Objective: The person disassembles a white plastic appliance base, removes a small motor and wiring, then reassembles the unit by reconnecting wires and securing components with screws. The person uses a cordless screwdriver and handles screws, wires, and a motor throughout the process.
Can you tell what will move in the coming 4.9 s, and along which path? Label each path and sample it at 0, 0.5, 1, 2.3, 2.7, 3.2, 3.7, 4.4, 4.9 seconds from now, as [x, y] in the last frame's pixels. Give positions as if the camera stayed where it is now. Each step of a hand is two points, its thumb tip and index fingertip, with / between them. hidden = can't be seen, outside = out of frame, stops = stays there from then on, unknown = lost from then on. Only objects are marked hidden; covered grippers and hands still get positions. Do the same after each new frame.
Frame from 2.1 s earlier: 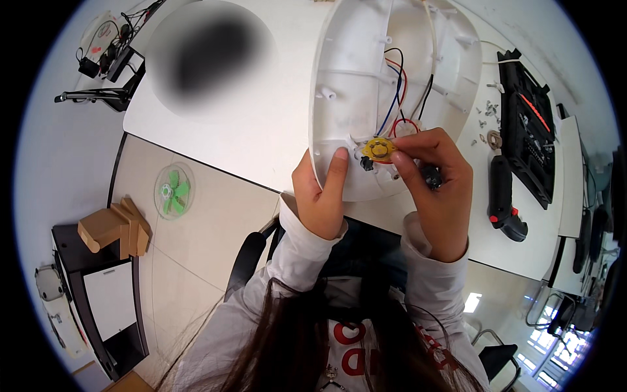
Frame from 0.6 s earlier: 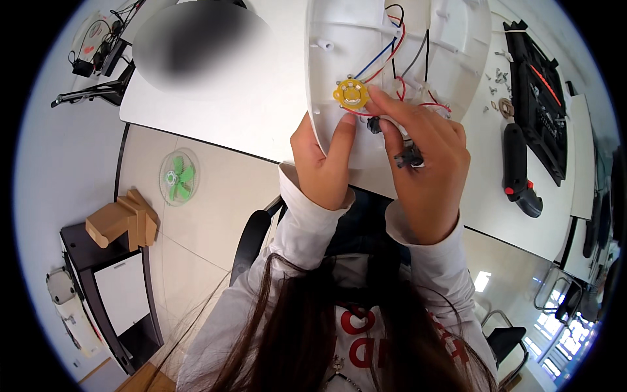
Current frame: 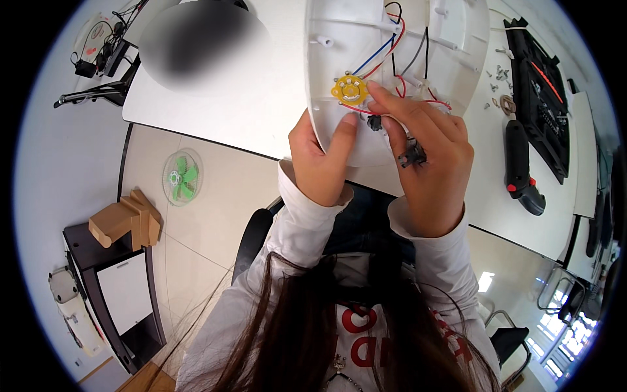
yellow wired switch disc: [351, 90] [372, 101] [368, 98] [363, 97] [343, 98] [348, 83] [359, 92] [357, 93] [350, 95]
dark gray plastic switch cover: [412, 154] [416, 171] [395, 182] [418, 127] [411, 107] [408, 90] [436, 138] [375, 126] [369, 125]
left hand: [349, 114]/[352, 100] [334, 107]/[347, 101] [339, 107]/[349, 98] [339, 107]/[348, 95] [341, 112]/[351, 102] [353, 117]/[353, 100] stops
right hand: [397, 129]/[380, 92] [387, 138]/[389, 126] [390, 155]/[377, 130] [386, 101]/[370, 79] [366, 98]/[354, 81] [368, 84]/[376, 70] [431, 152]/[429, 108] [374, 143]/[392, 128] [375, 142]/[386, 124]

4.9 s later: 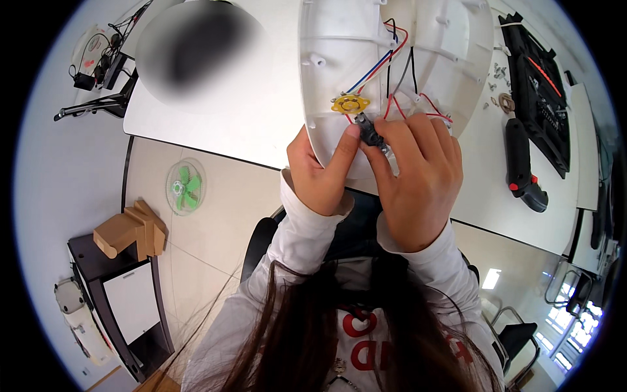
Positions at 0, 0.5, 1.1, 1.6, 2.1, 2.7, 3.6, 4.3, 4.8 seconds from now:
white plastic appliance base: [394, 59] [399, 61] [401, 55] [398, 49] [394, 48] [393, 48] [390, 52] [362, 49] [351, 38]
yellow wired switch disc: [350, 103] [359, 106] [361, 101] [361, 96] [360, 96] [357, 97] [353, 106] [320, 107] [310, 95]
dark gray plastic switch cover: [369, 132] [369, 132] [377, 129] [376, 122] [375, 123] [375, 123] [371, 124] [344, 117] [342, 99]
left hand: [355, 127]/[354, 118] [360, 130]/[357, 120] [362, 138]/[360, 117] [363, 136]/[359, 112] [362, 135]/[360, 115] [368, 136]/[359, 116] [372, 134]/[356, 124] [341, 127]/[323, 111] [331, 105]/[315, 95]
right hand: [376, 148]/[386, 130] [386, 147]/[384, 136] [384, 143]/[390, 123] [379, 138]/[390, 122] [378, 139]/[388, 120] [381, 140]/[389, 122] [392, 148]/[398, 134] [370, 138]/[376, 122] [369, 119]/[375, 106]

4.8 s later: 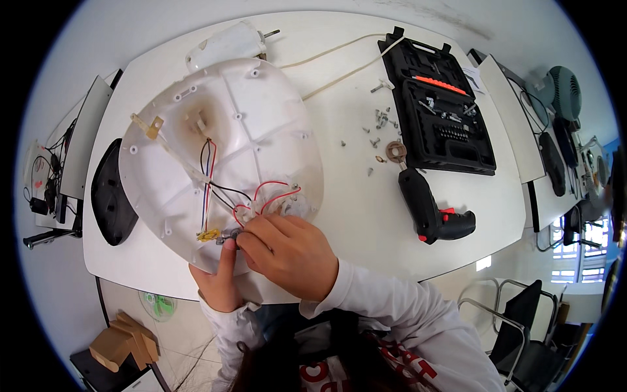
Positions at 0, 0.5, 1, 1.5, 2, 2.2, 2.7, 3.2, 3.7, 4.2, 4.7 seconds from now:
white plastic appliance base: [223, 165] [224, 167] [224, 167] [226, 165] [236, 165] [239, 167] stops
yellow wired switch disc: [208, 235] [210, 241] [213, 240] [213, 239] [223, 236] [226, 236] stops
dark gray plastic switch cover: [229, 235] [231, 240] [232, 239] [235, 238] [250, 243] stops
white plastic crank with metal shaft: [382, 85] [382, 85] [382, 85] [382, 85] [382, 85] [382, 85] [380, 79] [353, 97] [351, 119] [355, 121] [340, 122]
left hand: [225, 240]/[212, 230] [227, 245]/[212, 238] [232, 245]/[215, 238] [232, 245]/[213, 237] [243, 244]/[231, 240] [245, 245]/[235, 238] [247, 244]/[240, 237] [246, 244]/[237, 237] stops
right hand: [253, 249]/[250, 241] [257, 254]/[252, 242] [257, 251]/[252, 243] [262, 254]/[256, 245] [411, 89]/[410, 80] [396, 85]/[394, 76] [388, 85]/[392, 75] [376, 103]/[360, 79] [364, 128]/[358, 108] [363, 125]/[359, 119] [341, 125]/[334, 128]

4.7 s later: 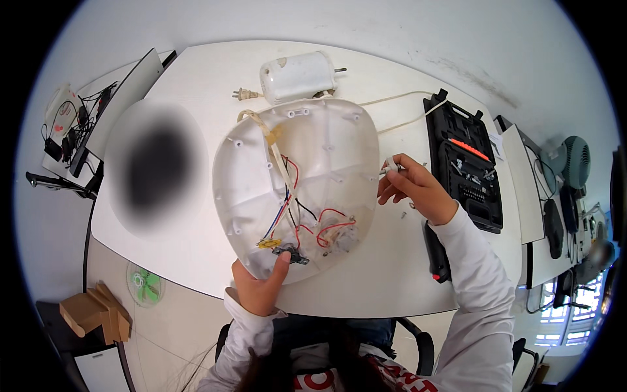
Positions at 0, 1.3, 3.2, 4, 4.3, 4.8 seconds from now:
white plastic appliance base: [296, 186] [276, 190] [302, 182] [298, 187] stops
yellow wired switch disc: [269, 243] [244, 249] [274, 240] stops
dark gray plastic switch cover: [291, 255] [272, 259] [295, 253] [291, 251] stops
white plastic crank with metal shaft: [389, 168] [466, 145] hidden hidden hidden hidden
brown plastic gear ring: [425, 201] [425, 201] [346, 267] [301, 262] [297, 262] [296, 261]
left hand: [287, 257]/[274, 244] [265, 258]/[238, 245] [291, 255]/[284, 251] [284, 256]/[279, 239] [282, 253]/[279, 239] [279, 252]/[278, 240]
right hand: [391, 171]/[383, 171] [473, 147]/[475, 142] [357, 264]/[358, 250] [312, 266]/[316, 250] [309, 266]/[310, 249] [305, 265]/[301, 246]

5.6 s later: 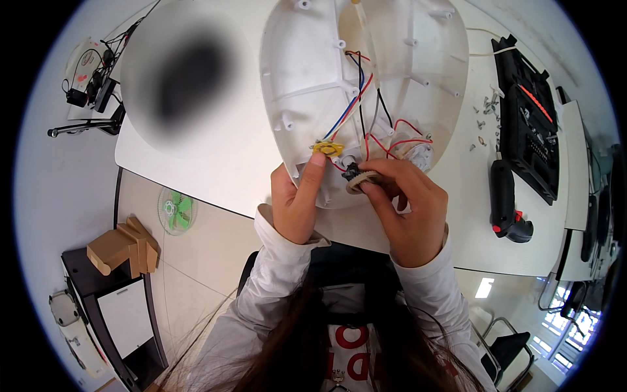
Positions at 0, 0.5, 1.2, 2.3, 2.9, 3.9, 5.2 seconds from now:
white plastic appliance base: [363, 88] [367, 88] [368, 88] [390, 88] [390, 84] [384, 90] [377, 88]
yellow wired switch disc: [327, 148] [331, 151] [333, 153] [358, 153] [359, 152] [346, 153] [340, 153]
dark gray plastic switch cover: [352, 173] [363, 179] [354, 172] [372, 172] [372, 172] [411, 179] [454, 158]
brown plastic gear ring: [363, 181] [376, 184] [362, 179] [378, 179] [378, 178] [417, 185] [360, 180]
left hand: [317, 158]/[320, 143] [327, 163]/[331, 146] [335, 168]/[337, 152] [353, 180]/[350, 151] [355, 180]/[351, 145] [350, 176]/[347, 153] [343, 174]/[343, 154]
right hand: [369, 188]/[371, 168] [379, 188]/[378, 174] [366, 187]/[373, 166] [379, 185]/[382, 165] [381, 185]/[375, 162] [422, 184]/[422, 162] [370, 177]/[376, 165]

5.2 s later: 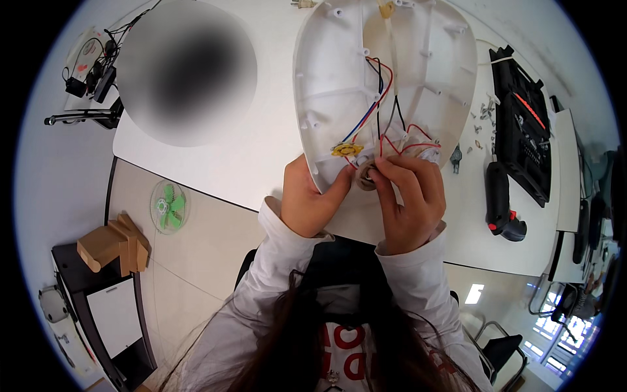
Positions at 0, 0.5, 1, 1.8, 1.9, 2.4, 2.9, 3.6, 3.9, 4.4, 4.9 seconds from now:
white plastic appliance base: [385, 90] [383, 92] [381, 91] [382, 92] [382, 92] [383, 92] [383, 92] [382, 92] [380, 92] [378, 93] [373, 82]
yellow wired switch disc: [347, 150] [347, 150] [347, 147] [349, 149] [350, 150] [351, 148] [351, 149] [350, 148] [350, 149] [347, 151] [338, 137]
brown plastic gear ring: [367, 175] [368, 175] [368, 173] [397, 183] [391, 176] [386, 178] [370, 170] [371, 171] [372, 170] [371, 171] [385, 179]
left hand: [349, 171]/[350, 152] [348, 171]/[350, 152] [349, 170]/[349, 151] [350, 172]/[351, 151] [350, 171]/[351, 149] [350, 171]/[351, 150] [350, 170]/[351, 149] [349, 171]/[350, 150] [350, 171]/[350, 152] [349, 172]/[350, 154] [342, 158]/[338, 139]
right hand: [376, 174]/[384, 162] [366, 192]/[384, 162] [363, 185]/[387, 163] [379, 179]/[394, 147] [375, 182]/[395, 147] [372, 188]/[396, 155] [368, 187]/[382, 156] [374, 191]/[389, 156] [374, 191]/[395, 162] [372, 190]/[394, 163] [384, 200]/[409, 170]

